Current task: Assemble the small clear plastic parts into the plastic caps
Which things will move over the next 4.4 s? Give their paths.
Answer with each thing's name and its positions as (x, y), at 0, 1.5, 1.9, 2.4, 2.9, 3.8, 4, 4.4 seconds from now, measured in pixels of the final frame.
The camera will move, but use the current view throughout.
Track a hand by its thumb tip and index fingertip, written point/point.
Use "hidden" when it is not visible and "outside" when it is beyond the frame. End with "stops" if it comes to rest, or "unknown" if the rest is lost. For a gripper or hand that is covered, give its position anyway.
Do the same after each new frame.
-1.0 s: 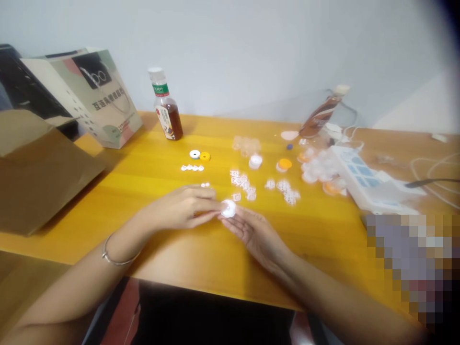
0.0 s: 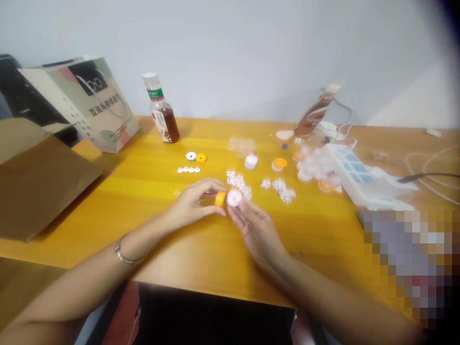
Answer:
white round base cap: (234, 198) (232, 205) (231, 208) hidden hidden hidden hidden hidden
orange round cap: (220, 199) (226, 203) (227, 207) (220, 213) (222, 223) stops
small white lattice insert: (266, 184) (266, 184) (266, 184) (266, 184) (263, 184) (235, 187) (237, 192) (243, 189)
left hand: (224, 213)/(225, 195) (223, 207)/(233, 198) (219, 210)/(232, 204) (219, 219)/(228, 205) (222, 229)/(232, 218) (230, 192)/(239, 182) (230, 199)/(236, 198) (234, 202)/(236, 195)
right hand: (241, 202)/(238, 194) (234, 207)/(231, 199) (232, 209)/(228, 202) (231, 207)/(222, 206) (262, 183)/(259, 180) (236, 191)/(241, 192) (233, 196)/(238, 195) (242, 185)/(245, 189)

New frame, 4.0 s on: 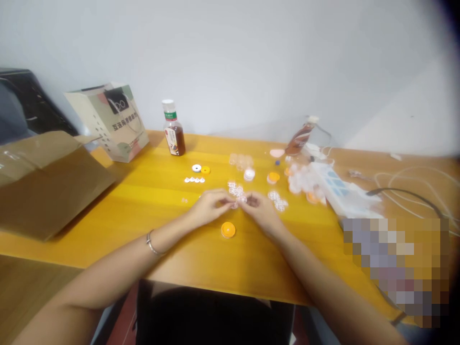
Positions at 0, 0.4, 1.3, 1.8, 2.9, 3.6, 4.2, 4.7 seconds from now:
small white lattice insert: (241, 199) (246, 197) (231, 199) (232, 203) (232, 203) (231, 204) (231, 204) (241, 196)
left hand: (234, 205)/(239, 204) (237, 209)/(238, 203) (228, 201)/(227, 200) (230, 202)/(228, 203) (229, 199)/(226, 200) (231, 201)/(230, 201) (229, 200)/(232, 197) (228, 202)/(231, 197)
right hand: (237, 202)/(240, 202) (244, 193)/(246, 197) (236, 203)/(235, 203) (234, 206)/(231, 202) (234, 206)/(231, 204) (233, 207)/(230, 206) (235, 208)/(232, 202) (243, 199)/(244, 197)

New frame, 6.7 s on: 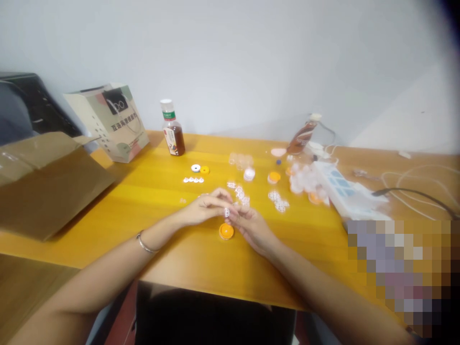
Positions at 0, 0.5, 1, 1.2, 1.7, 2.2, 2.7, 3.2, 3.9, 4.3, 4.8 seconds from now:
orange round cap: (226, 230) (226, 230) (226, 230) (226, 230) (226, 230) (226, 230) (226, 230) (226, 230) (226, 220) stops
small white lattice insert: (227, 212) (227, 208) (233, 203) (229, 205) (225, 208) (223, 210) (227, 205) (223, 199) (225, 212) stops
left hand: (227, 211)/(236, 213) (227, 207)/(237, 205) (226, 208)/(236, 196) (224, 206)/(233, 200) (220, 209)/(229, 203) (219, 208)/(227, 206) (225, 207)/(233, 201) (226, 200)/(227, 201) (226, 214)/(230, 213) (226, 217)/(227, 218) (227, 215)/(229, 210)
right hand: (229, 215)/(228, 210) (229, 214)/(229, 211) (233, 208)/(235, 207) (231, 211)/(230, 209) (226, 216)/(231, 203) (225, 218)/(227, 208) (231, 208)/(230, 208) (228, 218)/(228, 209) (221, 227)/(225, 219) stops

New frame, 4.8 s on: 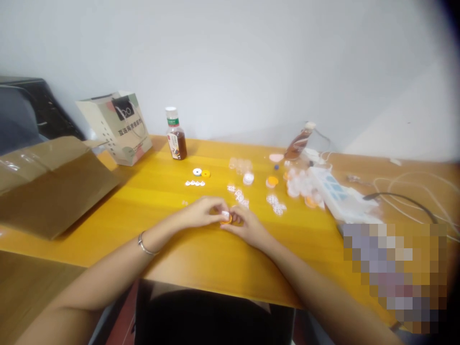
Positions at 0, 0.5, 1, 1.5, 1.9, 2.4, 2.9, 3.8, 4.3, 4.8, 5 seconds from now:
orange round cap: (226, 219) (229, 216) (235, 207) (233, 213) (233, 214) (233, 213) (231, 215) (227, 217) stops
small white lattice insert: (226, 215) (228, 211) (234, 202) (232, 206) (231, 207) (230, 207) (229, 207) (227, 211) stops
clear plastic dome: (234, 163) (235, 163) (232, 171) (233, 203) (231, 205) (230, 205) (230, 205) stops
left hand: (228, 216)/(229, 212) (234, 165)/(237, 157) (229, 169)/(227, 165) (230, 205)/(231, 195) (230, 206)/(231, 198) (232, 209)/(228, 202) (230, 207)/(237, 198) (225, 205)/(231, 195) (223, 206)/(229, 196) (223, 204)/(230, 196) (223, 209)/(233, 201)
right hand: (223, 225)/(225, 217) (226, 222)/(225, 212) (231, 212)/(229, 204) (228, 217)/(225, 208) (228, 218)/(225, 214) (227, 216)/(225, 216) (228, 218)/(230, 222) (225, 217)/(226, 221) stops

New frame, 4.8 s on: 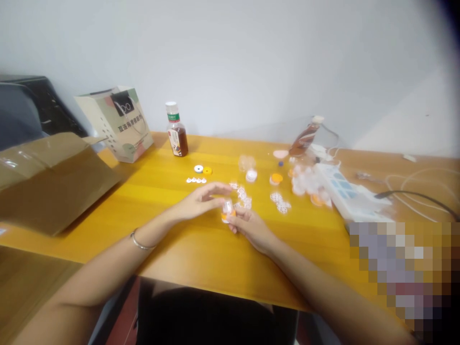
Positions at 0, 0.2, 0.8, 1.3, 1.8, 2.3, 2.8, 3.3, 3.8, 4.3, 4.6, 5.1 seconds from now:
white round base cap: (226, 221) (227, 221) (227, 225) (226, 223) (235, 211) (238, 214) (229, 212) hidden hidden hidden hidden hidden
orange round cap: (228, 217) (229, 216) (228, 219) (228, 218) (235, 205) (238, 209) (230, 207) (245, 197) (268, 198) (290, 199) (303, 200) (303, 200)
small white lattice insert: (228, 208) (228, 207) (227, 211) (228, 211) (229, 199) (232, 200) (226, 198) hidden hidden hidden hidden hidden
clear plastic dome: (228, 206) (228, 205) (227, 209) (227, 208) (228, 198) (231, 199) (226, 197) (253, 195) hidden hidden hidden hidden
left hand: (225, 202)/(232, 194) (225, 207)/(235, 199) (228, 210)/(236, 203) (231, 204)/(230, 205) (231, 212)/(232, 207) (235, 210)/(238, 209) (229, 209)/(227, 210) (235, 223)/(230, 200) (227, 221)/(221, 218) (226, 224)/(221, 221) (209, 188)/(207, 191) (190, 180)/(189, 181)
right hand: (226, 217)/(226, 220) (227, 217)/(226, 220) (227, 219)/(228, 224) (229, 217)/(229, 224) (238, 207)/(230, 216) (243, 201)/(230, 219) (230, 211)/(223, 215) (248, 194)/(253, 190) (300, 194)/(308, 193) unknown

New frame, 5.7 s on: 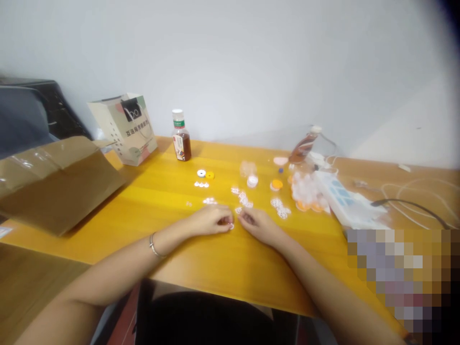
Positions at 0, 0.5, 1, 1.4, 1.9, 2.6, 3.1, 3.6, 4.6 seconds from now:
white disc cap with center hole: (201, 172) (202, 173) (210, 174) (231, 223) (231, 224) (229, 223) (231, 225) (231, 223) (232, 219)
tiny clear plastic pin: hidden hidden hidden hidden hidden (190, 199) hidden hidden (230, 215)
left hand: (233, 227)/(231, 225) (203, 174)/(199, 169) (211, 181)/(208, 176) (232, 232)/(234, 220) (197, 192)/(197, 191) (190, 199)/(191, 200) (230, 219)/(231, 222) (229, 219)/(231, 221) (220, 231)/(233, 219)
right hand: (239, 217)/(244, 224) (240, 217)/(244, 223) (240, 217)/(244, 223) (239, 216)/(242, 222) (235, 232)/(237, 221) (232, 229)/(234, 218) (231, 231)/(232, 221) (233, 228)/(231, 222) (236, 225)/(233, 217)

